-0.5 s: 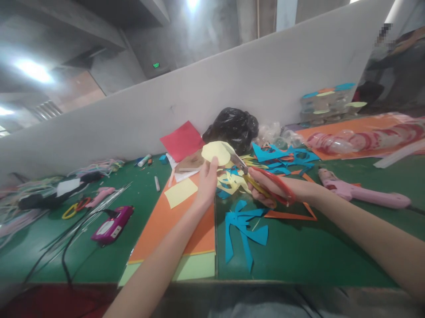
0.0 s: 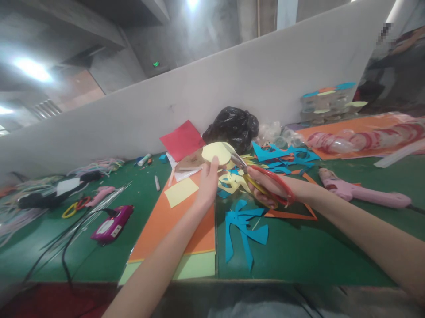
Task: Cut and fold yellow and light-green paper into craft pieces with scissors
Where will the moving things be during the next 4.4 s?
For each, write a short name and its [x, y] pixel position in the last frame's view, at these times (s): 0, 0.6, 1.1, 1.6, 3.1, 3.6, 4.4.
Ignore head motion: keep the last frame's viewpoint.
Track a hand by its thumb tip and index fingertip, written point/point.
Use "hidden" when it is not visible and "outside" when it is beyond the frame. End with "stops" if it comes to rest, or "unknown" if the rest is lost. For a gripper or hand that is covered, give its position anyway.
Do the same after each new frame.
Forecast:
left hand: [217, 155]/[221, 157] [213, 154]/[221, 158] [214, 152]/[222, 160] [214, 152]/[223, 162] [214, 152]/[221, 159] [218, 156]/[222, 163] [225, 164]/[224, 168]
right hand: [244, 167]/[257, 191] [243, 176]/[260, 191] [242, 169]/[258, 193] [238, 169]/[259, 194] [240, 170]/[254, 189] [243, 175]/[257, 193] [242, 173]/[259, 193]

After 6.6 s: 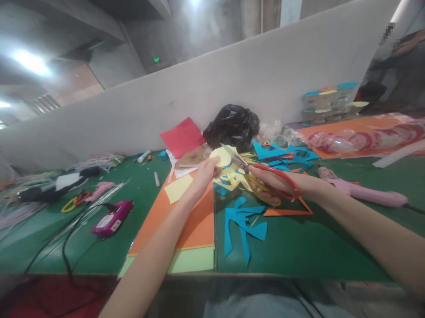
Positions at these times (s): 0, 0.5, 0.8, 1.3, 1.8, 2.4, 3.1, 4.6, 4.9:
round pale yellow paper piece: [221, 155] [222, 155] [223, 155] [222, 158] [221, 160] [220, 160] [221, 158] [243, 175] [243, 175]
right hand: [248, 172]/[269, 194] [244, 166]/[258, 190] [245, 167]/[260, 189] unknown

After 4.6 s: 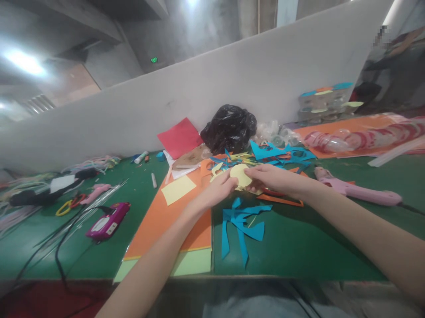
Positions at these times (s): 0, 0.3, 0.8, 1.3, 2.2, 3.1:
left hand: [236, 181]/[238, 183] [236, 180]/[237, 182] [238, 180]/[242, 180] [237, 173]/[239, 169] [231, 168]/[225, 179] [234, 169]/[227, 181]

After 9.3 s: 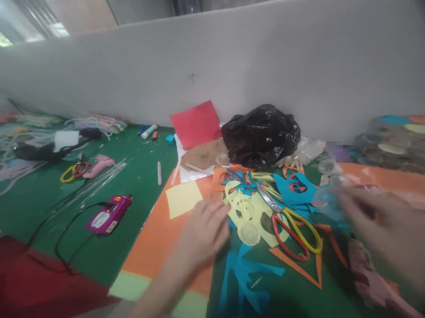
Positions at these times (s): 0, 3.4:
large pink glue gun: [372, 287] [323, 292]
small clear cup with blue paper: [330, 202] [232, 239]
left hand: [223, 221]/[231, 208] [236, 245]/[231, 224]
right hand: [335, 198]/[328, 197] [295, 293]/[294, 285]

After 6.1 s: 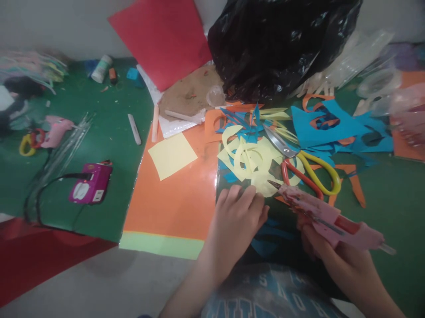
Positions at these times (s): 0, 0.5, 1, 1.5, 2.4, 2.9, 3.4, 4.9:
right hand: [300, 223]/[300, 223] [302, 223]/[300, 226] [303, 223]/[301, 231] [302, 225]/[300, 233] [302, 224]/[300, 229] [305, 224]/[299, 226] [310, 226]/[304, 230] [306, 228]/[307, 244]

